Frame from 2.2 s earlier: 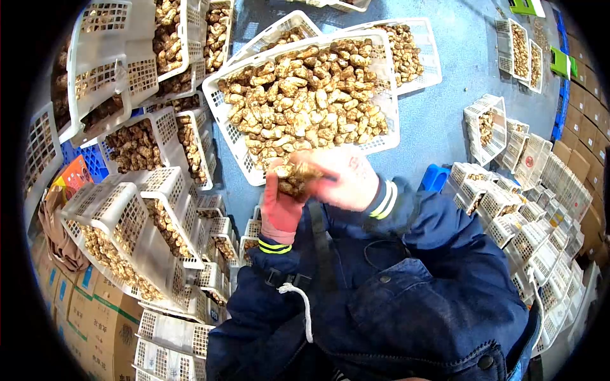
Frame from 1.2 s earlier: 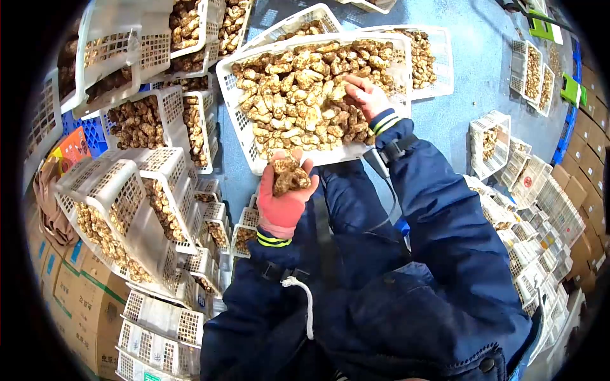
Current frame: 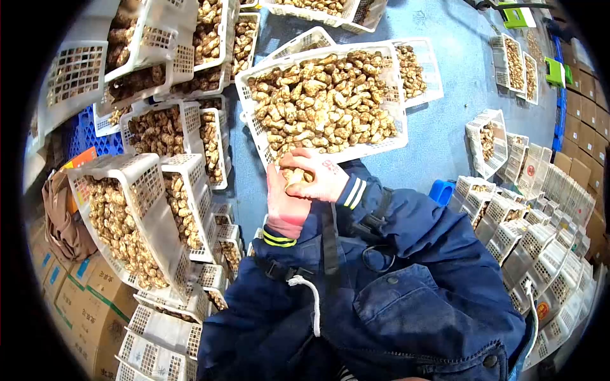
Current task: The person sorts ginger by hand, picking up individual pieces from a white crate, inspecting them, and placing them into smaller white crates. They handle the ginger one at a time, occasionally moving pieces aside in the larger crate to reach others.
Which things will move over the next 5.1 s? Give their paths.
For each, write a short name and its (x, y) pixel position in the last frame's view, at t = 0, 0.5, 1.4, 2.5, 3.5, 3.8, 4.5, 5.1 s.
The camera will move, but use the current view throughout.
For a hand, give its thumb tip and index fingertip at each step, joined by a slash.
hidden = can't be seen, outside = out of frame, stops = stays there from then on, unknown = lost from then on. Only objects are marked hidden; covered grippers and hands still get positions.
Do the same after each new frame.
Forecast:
handful of ginger pieces: (295, 175) (366, 103) hidden hidden hidden hidden hidden hidden
brown-tipped ginger piece: hidden hidden hidden hidden hidden (329, 91) (343, 88) (330, 146)
left hand: (283, 171)/(295, 154) (359, 128)/(348, 110) (373, 114)/(380, 113) (316, 155)/(329, 152) (323, 155)/(333, 147) (324, 155)/(333, 147) (344, 161)/(342, 149) (325, 147)/(323, 137)
right hand: (293, 190)/(285, 162) (386, 82)/(366, 88) (393, 35)/(381, 36) (352, 94)/(348, 83) (334, 88)/(334, 79) (328, 89)/(329, 81) (353, 86)/(344, 86) (358, 122)/(348, 111)

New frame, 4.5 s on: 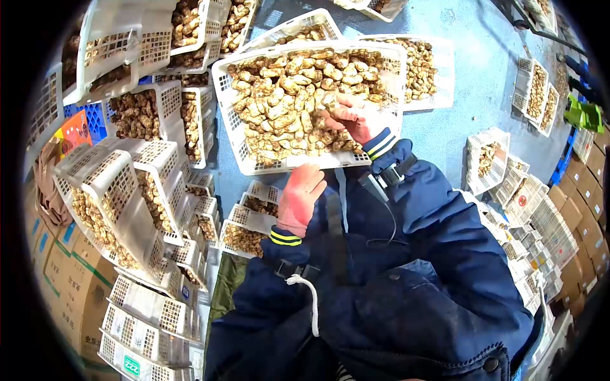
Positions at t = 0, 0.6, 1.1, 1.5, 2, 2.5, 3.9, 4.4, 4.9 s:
brown-tipped ginger piece: (326, 103) (301, 166) (297, 162) (290, 159) (282, 164) (263, 166) (283, 176) (290, 168) (291, 167)
plump ginger piece: hidden hidden hidden hidden hidden hidden hidden (361, 82) (337, 102)
left hand: (315, 182)/(316, 166) (295, 167)/(296, 152) (294, 167)/(293, 147) (292, 167)/(286, 148) (279, 176)/(277, 148) (263, 174)/(267, 157) (285, 173)/(287, 162) (279, 166)/(287, 152) (262, 164)/(295, 150)
right hand: (339, 103)/(329, 99) (338, 144)/(329, 128) (358, 97)/(364, 82) (352, 101)/(353, 90) (362, 98)/(362, 81) (341, 110)/(337, 101) (367, 59)/(372, 51) (373, 84)/(361, 70) (343, 108)/(329, 91)

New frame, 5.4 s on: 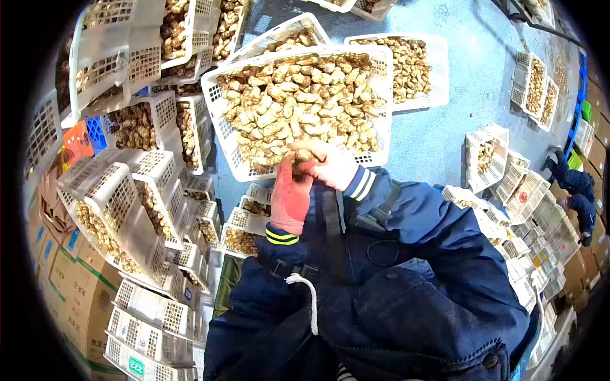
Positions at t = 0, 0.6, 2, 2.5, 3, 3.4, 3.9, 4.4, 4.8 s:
brown-tipped ginger piece: (298, 170) (308, 163) (237, 258) (229, 286) hidden hidden hidden hidden hidden
plump ginger piece: (303, 155) (345, 128) (189, 241) hidden hidden hidden hidden hidden hidden
left hand: (300, 163)/(300, 153) (293, 156)/(306, 146) (218, 254)/(222, 243) (218, 287)/(213, 280) (190, 253)/(194, 227) (297, 184)/(317, 173) (331, 157)/(341, 163) (303, 171)/(317, 169) (288, 186)/(303, 175)
right hand: (303, 166)/(294, 142) (350, 130)/(331, 113) (171, 237)/(170, 223) (156, 331)/(140, 321) (207, 244)/(188, 239) (390, 43)/(396, 30) (377, 53)/(371, 43) (337, 63)/(353, 56) (335, 59)/(347, 55)

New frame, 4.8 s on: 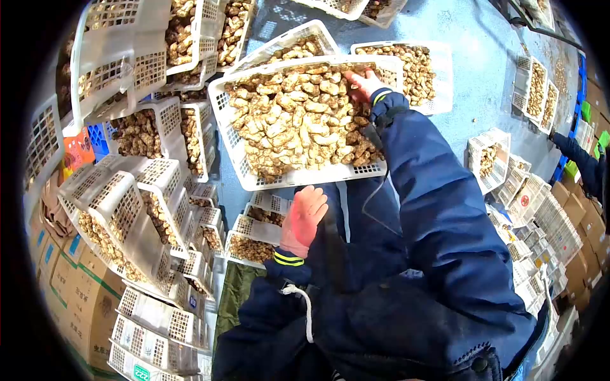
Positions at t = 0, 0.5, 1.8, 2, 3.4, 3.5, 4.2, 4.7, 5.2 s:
brownish ginger piece: hidden hidden (320, 121) (306, 141) (181, 293) hidden hidden hidden hidden
left hand: (301, 198)/(314, 186) (287, 195)/(304, 185) (287, 191)/(291, 175) (297, 189)/(287, 166) (183, 296)/(182, 286) (196, 268)/(196, 257) (275, 201)/(287, 191) (283, 200)/(295, 190) (286, 197)/(297, 188)
right hand: (345, 69)/(355, 64) (312, 100)/(323, 92) (329, 108)/(320, 121) (315, 127)/(309, 143) (329, 130)/(325, 121) (355, 111)/(353, 101) (310, 100)/(327, 84) (355, 103)/(359, 92) (345, 102)/(358, 93)

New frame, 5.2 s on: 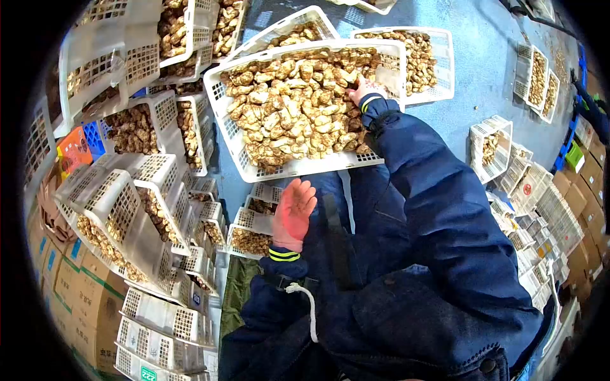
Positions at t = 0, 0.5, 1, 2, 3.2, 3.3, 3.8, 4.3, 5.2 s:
large white crate of ginger: (305, 108) (305, 108) (305, 108) (305, 108) (317, 103) (317, 103) (307, 108) stops
left hand: (289, 187)/(299, 178) (291, 187)/(300, 179) (298, 191)/(303, 175) (281, 187)/(290, 172) (330, 166)/(339, 154) (326, 169)/(336, 156) (290, 188)/(305, 177) (281, 196)/(292, 180) (296, 189)/(307, 178)
right hand: (347, 88)/(359, 79) (349, 88)/(357, 86) (352, 113)/(350, 108) (348, 97)/(334, 85) (416, 39)/(408, 33) (417, 49)/(409, 42) (361, 100)/(357, 89) (342, 89)/(354, 74) (367, 98)/(361, 101)

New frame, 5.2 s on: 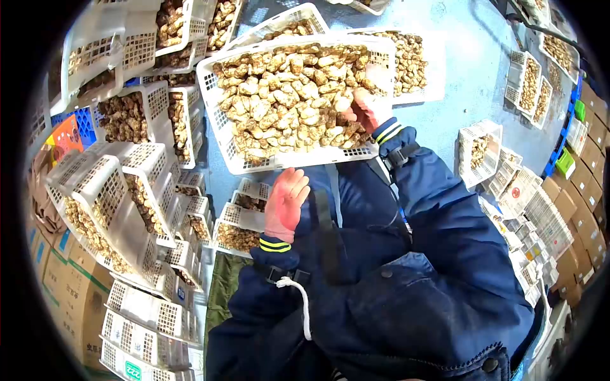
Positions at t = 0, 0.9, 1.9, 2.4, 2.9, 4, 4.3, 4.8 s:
small pale ginger piece: hidden hidden (353, 69) (384, 21) hidden hidden hidden hidden
left hand: (281, 179)/(293, 168) (294, 174)/(306, 162) (291, 169)/(303, 164) (306, 165)/(314, 162) (287, 170)/(300, 158) (276, 175)/(270, 153) (285, 169)/(275, 158) (288, 171)/(284, 161)
right hand: (355, 93)/(349, 95) (332, 76)/(340, 63) (368, 64)/(356, 54) (395, 17)/(388, 12) (320, 60)/(320, 60) (314, 119)/(308, 105) (313, 64)/(320, 55) (312, 64)/(325, 59)

